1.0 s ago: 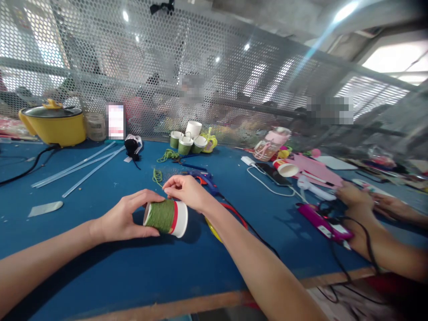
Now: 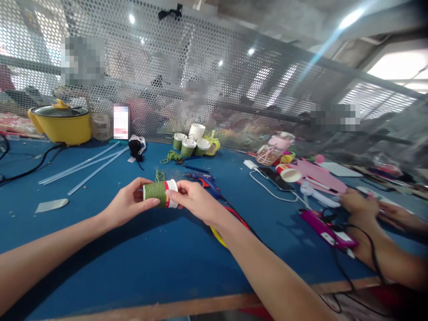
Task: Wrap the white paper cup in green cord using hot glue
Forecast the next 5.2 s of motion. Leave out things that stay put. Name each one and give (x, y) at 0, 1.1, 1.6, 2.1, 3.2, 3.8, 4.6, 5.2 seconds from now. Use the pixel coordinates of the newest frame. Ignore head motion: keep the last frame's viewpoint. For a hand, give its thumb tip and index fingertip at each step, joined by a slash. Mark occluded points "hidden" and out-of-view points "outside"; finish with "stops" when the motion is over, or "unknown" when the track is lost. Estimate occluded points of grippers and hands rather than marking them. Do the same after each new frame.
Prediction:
white paper cup wrapped in green cord: (160, 194) (162, 195) (163, 205) (165, 210) (162, 204) (159, 198) stops
blue hot glue gun: (207, 180) (207, 180) (207, 180) (207, 180) (206, 171) (201, 186) (199, 189) (199, 191)
left hand: (159, 200)/(154, 188) (159, 210)/(160, 183) (160, 215)/(163, 184) (161, 221)/(167, 187) (160, 211)/(166, 193) (156, 207)/(161, 188) stops
right hand: (165, 193)/(168, 196) (171, 190)/(172, 194) (176, 184)/(168, 189) (182, 172)/(159, 190) (208, 183)/(207, 176) (192, 199)/(195, 201) (191, 202)/(197, 209) (191, 204)/(199, 212)

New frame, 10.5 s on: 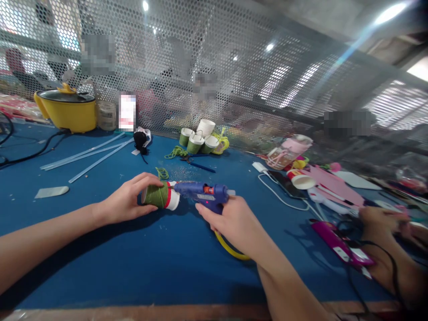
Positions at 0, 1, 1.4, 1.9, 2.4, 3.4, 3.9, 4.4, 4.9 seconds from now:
white paper cup wrapped in green cord: (161, 195) (159, 190) (159, 190) (159, 190) (159, 191) (163, 194) (160, 196) (165, 200) (168, 207)
blue hot glue gun: (205, 193) (203, 196) (202, 197) (202, 197) (210, 187) (211, 184) stops
green cord: (163, 173) (163, 173) (163, 173) (163, 173) (163, 173) (163, 173) (163, 172) (166, 178) (163, 182)
left hand: (156, 204)/(163, 187) (158, 200)/(159, 181) (158, 198)/(157, 180) (158, 197)/(157, 180) (158, 200)/(159, 181) (159, 204)/(164, 184) (159, 206)/(167, 180) (163, 209)/(163, 187) (162, 218)/(165, 194)
right hand: (199, 204)/(207, 216) (197, 207)/(205, 221) (197, 208)/(206, 221) (197, 209)/(205, 222) (198, 198)/(204, 204) (181, 184)/(183, 187) (168, 192)/(169, 198) (176, 181)/(174, 178) (175, 183)/(174, 180)

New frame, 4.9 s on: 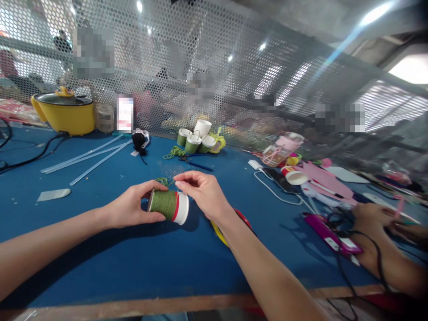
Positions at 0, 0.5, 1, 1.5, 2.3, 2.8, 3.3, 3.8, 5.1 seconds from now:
white paper cup wrapped in green cord: (169, 206) (170, 208) (171, 209) (172, 211) (167, 192) (161, 193) (160, 195) (160, 194) (158, 192)
blue hot glue gun: (209, 180) (209, 180) (209, 180) (209, 180) (209, 180) (206, 180) (205, 180) (210, 174) (202, 192)
left hand: (164, 216)/(166, 193) (163, 220)/(169, 195) (164, 222)/(173, 198) (163, 222)/(174, 201) (163, 208)/(165, 176) (163, 204)/(164, 182) (160, 206)/(160, 185) (161, 202)/(158, 185) (159, 198)/(160, 181)
right hand: (175, 183)/(174, 180) (174, 186)/(173, 183) (174, 188)/(174, 184) (172, 189)/(171, 186) (174, 205)/(172, 177) (194, 174)/(193, 167) (211, 191)/(211, 186) (202, 187)/(205, 190) (194, 201)/(197, 206)

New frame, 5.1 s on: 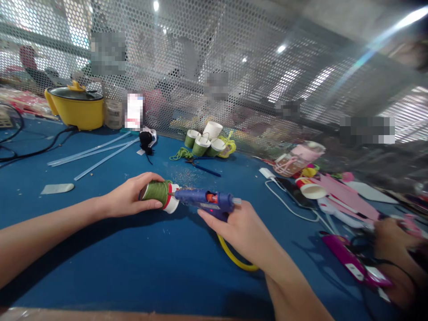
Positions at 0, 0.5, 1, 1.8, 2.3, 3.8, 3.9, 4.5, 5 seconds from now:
white paper cup wrapped in green cord: (161, 195) (162, 198) (163, 199) (164, 202) (165, 203) (165, 198) (167, 203) (170, 211) (171, 213)
blue hot glue gun: (209, 201) (211, 198) (212, 198) (215, 199) (215, 197) (204, 179) (205, 180) (221, 188) (221, 188)
left hand: (162, 202)/(165, 183) (161, 205)/(166, 187) (160, 207)/(166, 188) (159, 210)/(168, 193) (159, 210)/(168, 195) (163, 209)/(169, 188) (164, 215)/(172, 192) (165, 224)/(179, 201) (166, 226)/(180, 207)
right hand: (199, 210)/(202, 214) (201, 206)/(204, 212) (201, 208)/(208, 217) (203, 209)/(205, 214) (204, 207)/(216, 221) (205, 176)/(207, 183) (193, 172)/(193, 184) (173, 190)/(177, 194) (174, 195)/(175, 198)

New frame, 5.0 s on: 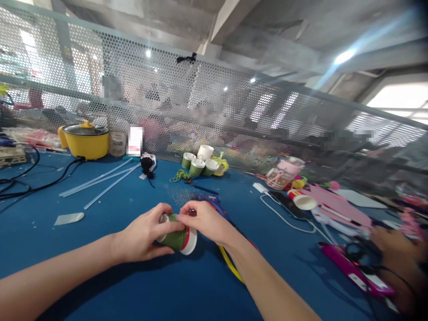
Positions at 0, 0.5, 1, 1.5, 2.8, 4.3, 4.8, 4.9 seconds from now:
white paper cup wrapped in green cord: (177, 235) (174, 230) (175, 232) (175, 238) (177, 244) (179, 242) (168, 215) (168, 216)
green cord: hidden hidden hidden (186, 213) (177, 213) (177, 217) (174, 237) (172, 240)
left hand: (172, 249)/(184, 228) (174, 241)/(176, 214) (173, 245)/(177, 215) (176, 239)/(172, 225) (177, 259)/(176, 228) (174, 260)/(180, 229) (170, 209)/(164, 212) (169, 206)/(164, 212)
right hand: (177, 217)/(179, 220) (187, 202)/(187, 199) (180, 211)/(182, 215) (191, 199)/(189, 196) (182, 207)/(178, 206) (179, 215)/(174, 214) (181, 211)/(180, 217) (172, 228)/(172, 220)

